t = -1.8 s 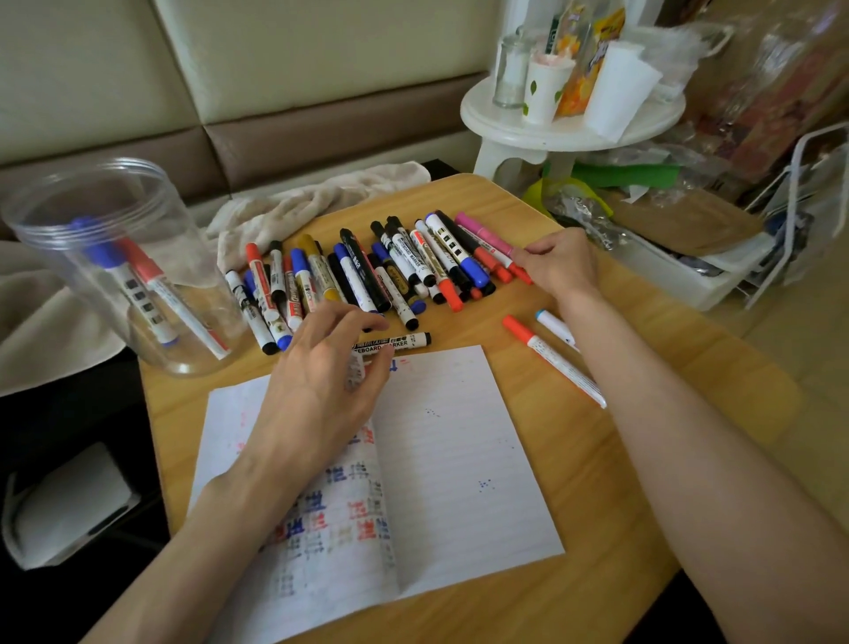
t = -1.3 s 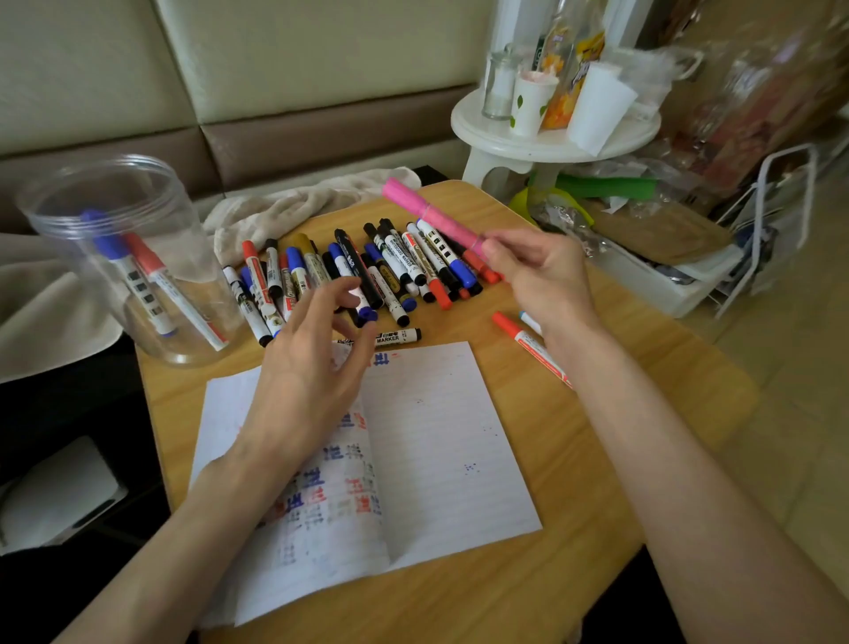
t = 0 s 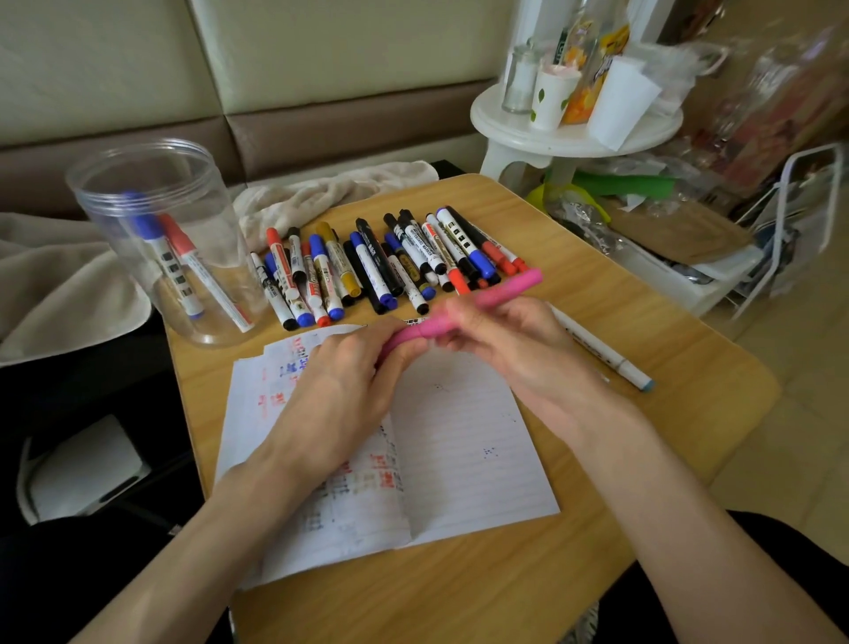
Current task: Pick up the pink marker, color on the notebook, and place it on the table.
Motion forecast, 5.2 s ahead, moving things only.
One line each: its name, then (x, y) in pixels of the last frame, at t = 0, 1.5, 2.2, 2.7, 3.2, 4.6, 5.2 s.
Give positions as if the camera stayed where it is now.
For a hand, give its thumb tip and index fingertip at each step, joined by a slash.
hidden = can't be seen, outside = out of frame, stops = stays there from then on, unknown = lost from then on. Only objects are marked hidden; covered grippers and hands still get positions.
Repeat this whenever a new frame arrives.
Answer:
pink marker: (464, 308) (467, 305) (470, 315) (475, 313) (478, 313) (476, 313) (484, 306)
pink marker cap: (401, 340) (389, 388) (388, 389) (388, 388) (388, 388) (387, 389) (382, 377)
left hand: (418, 338)/(412, 344) (411, 400)/(410, 376) (412, 400)/(413, 374) (409, 401)/(410, 374) (408, 399)/(409, 373) (410, 400)/(409, 373) (403, 386)/(402, 369)
right hand: (458, 300)/(440, 322) (434, 311)/(432, 322) (429, 337)/(437, 322) (434, 338)/(440, 323) (440, 339)/(443, 324) (442, 334)/(441, 325) (448, 326)/(445, 318)

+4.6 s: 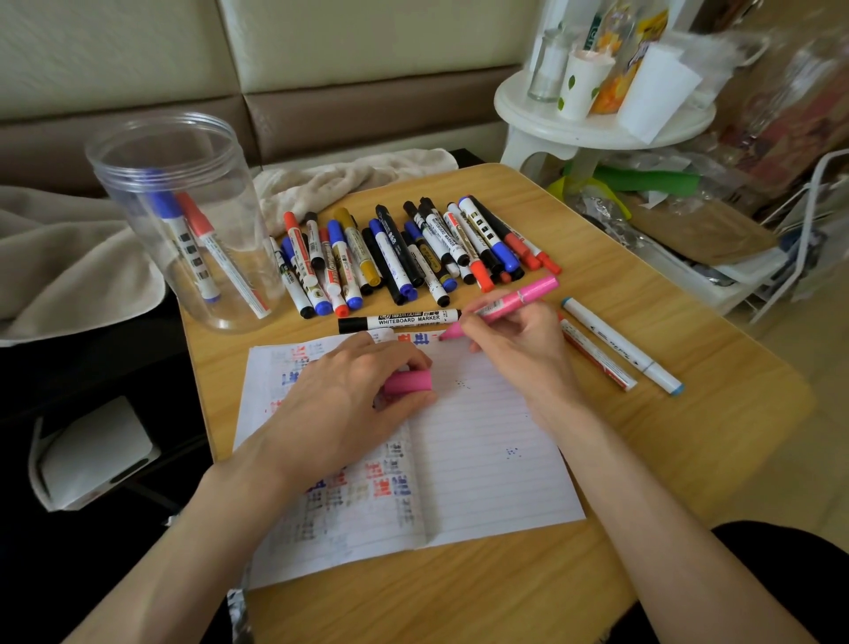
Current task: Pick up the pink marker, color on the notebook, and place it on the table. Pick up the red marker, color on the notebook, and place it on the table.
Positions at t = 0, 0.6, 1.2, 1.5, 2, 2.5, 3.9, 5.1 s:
pink marker: (501, 307) (511, 300) (476, 325) (467, 331) (454, 345) (452, 352) (593, 321) (612, 348)
pink marker cap: (409, 382) (404, 370) (406, 356) (401, 348) (403, 352) (403, 345) (562, 307) (563, 304)
left hand: (432, 395)/(431, 367) (426, 381)/(424, 362) (437, 364)/(426, 341) (430, 357)/(423, 333) (421, 361)/(419, 341) (416, 355)/(421, 324) (460, 332)/(455, 297) (442, 308)/(440, 286)
right hand: (465, 327)/(465, 318) (472, 320)/(469, 311) (447, 338)/(448, 326) (458, 323)/(440, 324) (454, 355)/(453, 334) (444, 363)/(439, 338) (553, 324)/(580, 301) (544, 267)/(557, 259)

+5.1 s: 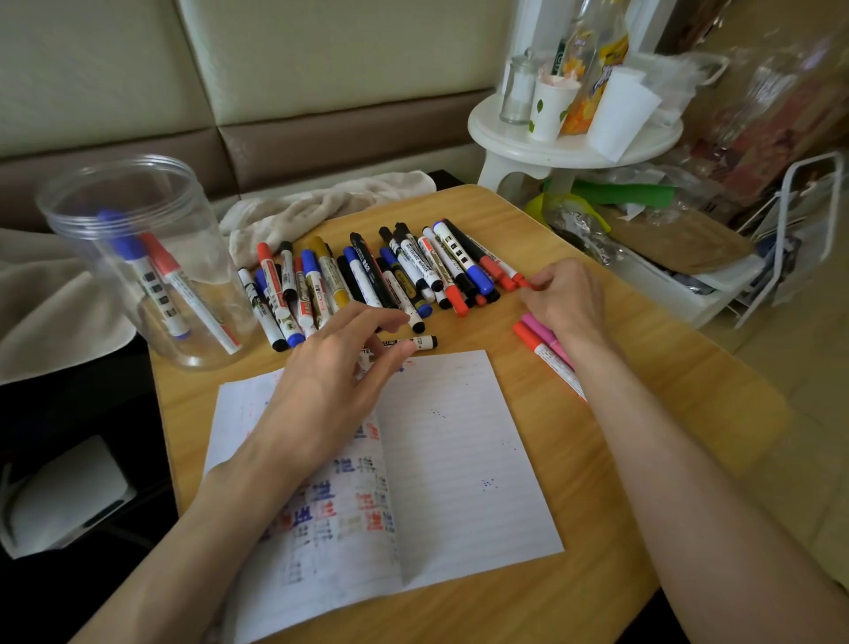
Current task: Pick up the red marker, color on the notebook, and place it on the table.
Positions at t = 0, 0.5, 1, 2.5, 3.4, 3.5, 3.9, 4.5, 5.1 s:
white marker with red cap: (503, 267) (539, 262) (451, 336) (486, 331) (461, 318) (463, 320) (461, 323) stops
left hand: (410, 340)/(409, 316) (410, 350)/(413, 322) (420, 378)/(409, 399) (389, 396)/(400, 382) (407, 422)/(418, 386) stops
right hand: (519, 288)/(532, 279) (554, 222)/(562, 216) (506, 273)/(480, 273) (498, 261)/(476, 261) (442, 311)/(440, 312) (440, 325)/(440, 319) (428, 334)/(430, 331) (430, 338)/(430, 334) (425, 344)/(426, 338)

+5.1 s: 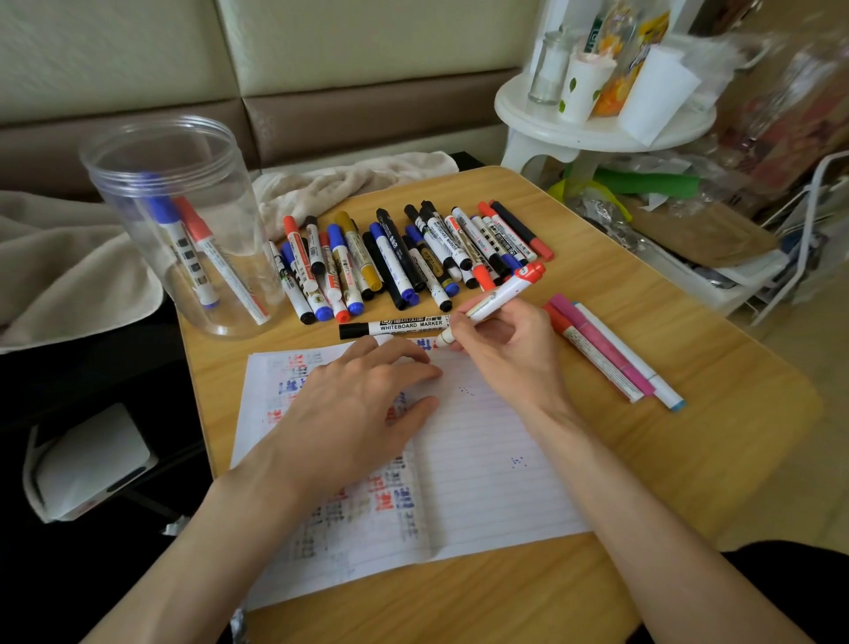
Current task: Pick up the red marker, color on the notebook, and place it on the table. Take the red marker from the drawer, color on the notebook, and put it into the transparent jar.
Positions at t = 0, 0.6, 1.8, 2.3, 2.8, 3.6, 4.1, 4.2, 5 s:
white marker with red cap: (491, 304) (495, 303) (497, 307) (501, 305) (497, 306) (559, 287) (633, 295) (629, 310) (619, 327)
left hand: (439, 397)/(447, 365) (438, 396)/(445, 365) (438, 396)/(446, 364) (438, 397)/(447, 362) (437, 391)/(448, 366) (430, 363)/(445, 350) (453, 348)/(471, 334) (454, 349)/(472, 333) (506, 353)/(521, 327)
right hand: (454, 321)/(456, 316) (460, 318)/(462, 311) (463, 326)/(463, 316) (466, 324)/(465, 315) (480, 302)/(540, 244) (538, 290)/(600, 232) (639, 304)/(641, 303) (637, 315)/(640, 308) (628, 318)/(627, 310)

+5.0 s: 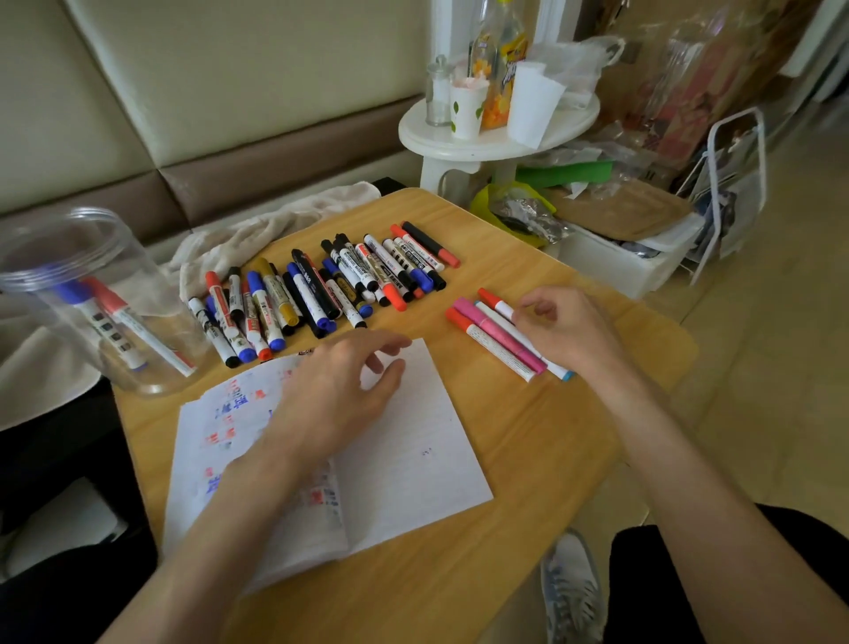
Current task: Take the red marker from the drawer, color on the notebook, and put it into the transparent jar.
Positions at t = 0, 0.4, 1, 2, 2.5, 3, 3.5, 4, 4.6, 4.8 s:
red-labelled white marker: hidden hidden hidden hidden (477, 340) (469, 346) (539, 280) (521, 149) (351, 336) (363, 353)
red marker cap: hidden hidden hidden hidden (481, 348) (509, 317) (546, 275) (555, 115) (400, 344) (411, 355)
left hand: (401, 360)/(413, 335) (543, 316)/(550, 294) (601, 311)/(605, 286) (597, 246)/(586, 234) (539, 211)/(523, 207) (526, 211)/(511, 209) (553, 194)/(536, 188) (499, 187)/(492, 174) (312, 334)/(291, 288) (326, 419)/(293, 326)
right hand: (515, 307)/(518, 300) (569, 305)/(563, 290) (620, 312)/(609, 291) (543, 310)/(544, 301) (472, 353)/(471, 335) (473, 352)/(471, 350) (534, 281)/(535, 280) (535, 137)/(522, 136) (370, 353)/(355, 333) (370, 358)/(365, 341)

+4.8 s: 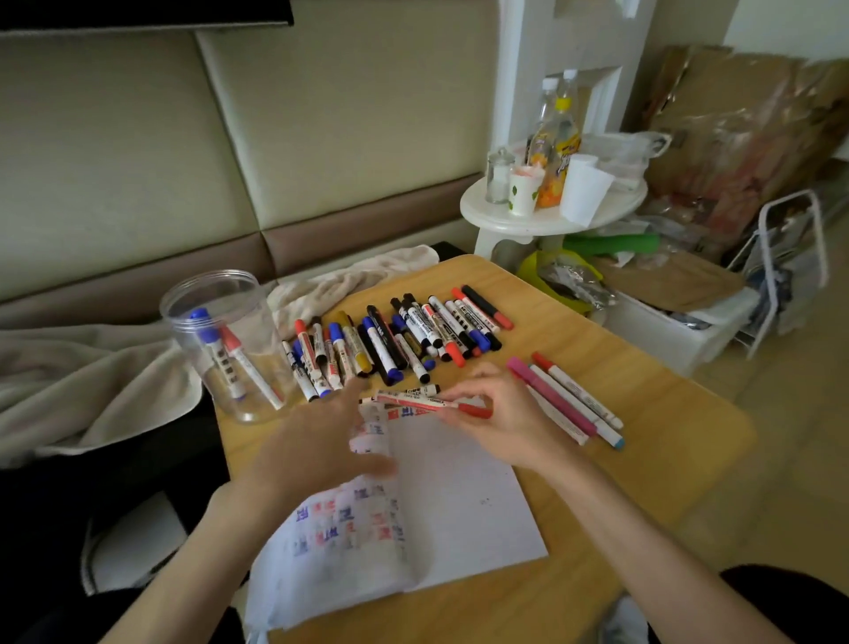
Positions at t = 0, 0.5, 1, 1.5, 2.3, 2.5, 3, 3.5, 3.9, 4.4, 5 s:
red-labelled white marker: (432, 404) (448, 395) (443, 394) (445, 387) (498, 355) (477, 370) (476, 370) (470, 367) stops
red marker cap: (475, 410) (411, 422) (402, 416) (403, 410) (372, 407) (389, 419) (408, 442) stops
left hand: (399, 460)/(375, 375) (415, 428)/(417, 430) (404, 415)/(404, 435) (403, 413)/(404, 433) (376, 408)/(384, 424) (397, 427)/(404, 425) (422, 443)/(419, 434) (416, 449)/(419, 423) stops
right hand: (438, 409)/(434, 393) (427, 402)/(423, 412) (425, 396)/(420, 404) (426, 391)/(419, 395) (464, 358)/(463, 364) (451, 375)/(450, 377) (446, 383)/(449, 371) (443, 379)/(444, 377) (444, 380)/(446, 382) stops

